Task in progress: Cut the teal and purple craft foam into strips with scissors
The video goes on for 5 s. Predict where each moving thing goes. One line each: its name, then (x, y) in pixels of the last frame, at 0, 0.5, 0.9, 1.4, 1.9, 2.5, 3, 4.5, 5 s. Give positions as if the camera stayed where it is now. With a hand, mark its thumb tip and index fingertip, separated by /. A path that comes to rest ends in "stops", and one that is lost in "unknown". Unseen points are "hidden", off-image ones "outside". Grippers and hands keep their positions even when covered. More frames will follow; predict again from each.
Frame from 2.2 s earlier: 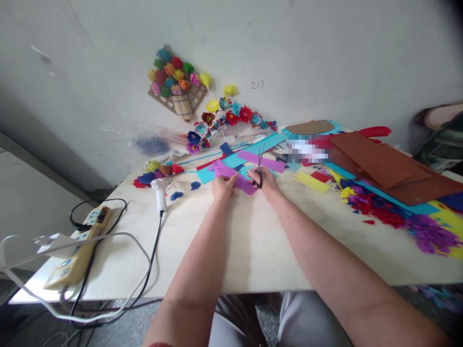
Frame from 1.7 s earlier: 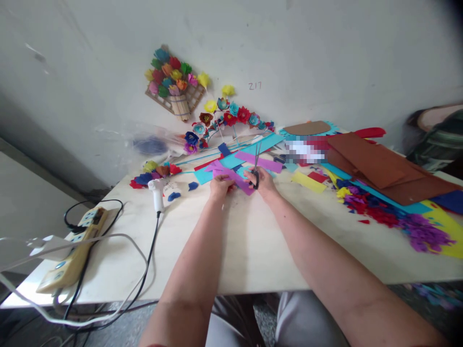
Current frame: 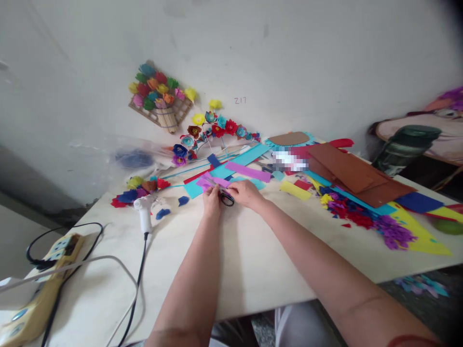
purple foam strip with notched end: (214, 182) (216, 183) (216, 182) (216, 183) (217, 183) (215, 183) (217, 178) (226, 185) (224, 185)
rectangular purple foam strip: (248, 172) (244, 170) (247, 169) (270, 177) (275, 178) stops
large teal foam sheet: (235, 165) (235, 165) (235, 165) (235, 165) (235, 165) (229, 162) (225, 149) (360, 163) (353, 166)
right hand: (228, 190)/(226, 192) (256, 173)/(256, 170) (260, 170)/(259, 170) (272, 173)/(277, 169) (238, 168)/(239, 165) (235, 166)/(238, 163) (236, 153)/(236, 146) (334, 157)/(332, 149) unknown

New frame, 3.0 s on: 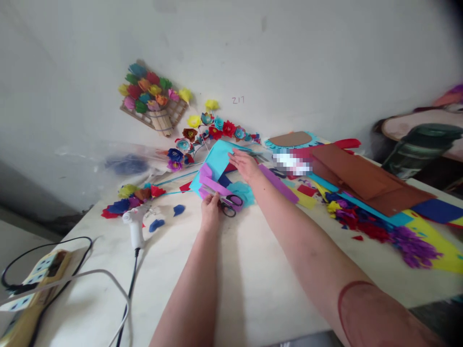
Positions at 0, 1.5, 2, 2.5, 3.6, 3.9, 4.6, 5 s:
purple foam strip with notched end: (214, 185) (224, 192) (222, 193) (224, 192) (224, 190) (224, 191) (221, 189) (217, 188)
large teal foam sheet: (219, 159) (374, 169) (365, 170) (357, 172) (353, 172) stops
right hand: (234, 157)/(234, 150) (342, 160)/(339, 151) unknown

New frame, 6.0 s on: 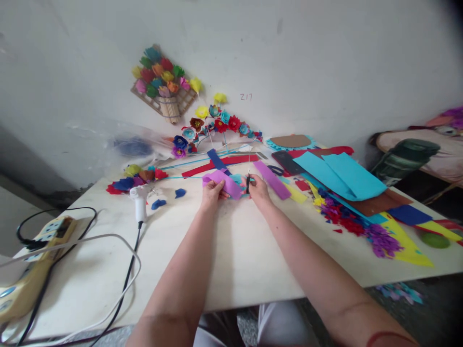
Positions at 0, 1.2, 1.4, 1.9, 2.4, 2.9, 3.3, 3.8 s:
black-handled scissors: (248, 178) (250, 179) (250, 180) (245, 186) (239, 190) (235, 193) (233, 195) (232, 194)
purple foam strip with notched end: (223, 181) (225, 182) (223, 180) (217, 176) stops
left hand: (227, 181)/(221, 186) (229, 184)/(228, 188) (227, 181)/(225, 183) (220, 178)/(220, 180) stops
right hand: (242, 177)/(244, 177) (239, 183)/(246, 178) (239, 179)/(247, 179) (238, 180)/(242, 188) (232, 184)/(235, 193) (228, 187)/(233, 194) (222, 189)/(230, 196) (222, 189)/(229, 196)

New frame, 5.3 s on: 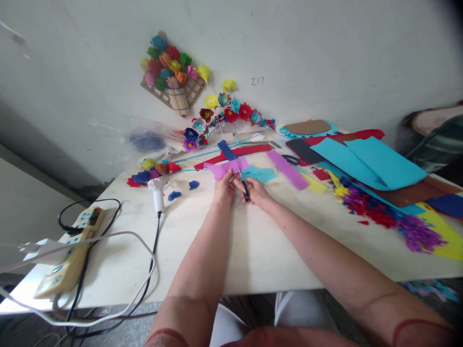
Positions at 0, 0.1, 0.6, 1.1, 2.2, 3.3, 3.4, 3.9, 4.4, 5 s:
right hand: (233, 181)/(241, 186) (233, 181)/(241, 187) (233, 181)/(241, 187) (234, 183)/(241, 187) (239, 178)/(243, 186) (244, 173)/(243, 183) (243, 173)/(244, 183) (243, 173)/(244, 182) (239, 177)/(246, 183) (240, 176)/(247, 182)

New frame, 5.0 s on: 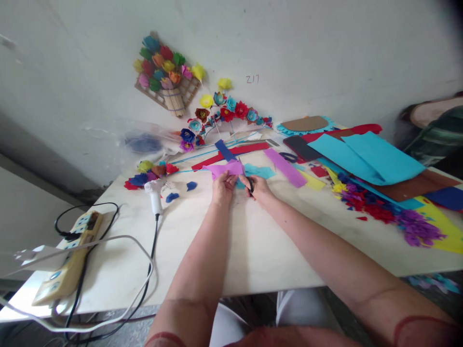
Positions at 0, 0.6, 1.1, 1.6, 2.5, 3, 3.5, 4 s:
right hand: (237, 176)/(245, 182) (241, 172)/(244, 181) (237, 176)/(242, 183) (236, 178)/(241, 183) (231, 187)/(238, 186) stops

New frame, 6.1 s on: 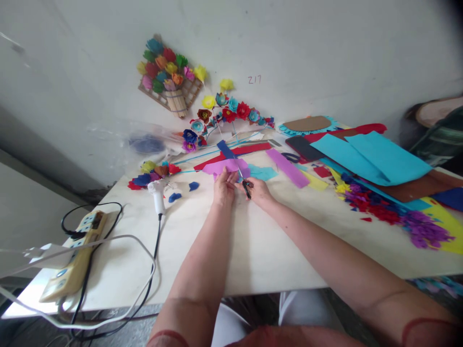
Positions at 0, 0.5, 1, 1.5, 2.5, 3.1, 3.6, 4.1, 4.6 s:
right hand: (234, 184)/(239, 186) (235, 187)/(240, 188) (234, 186)/(240, 187) (238, 180)/(244, 187) (240, 177)/(244, 185) stops

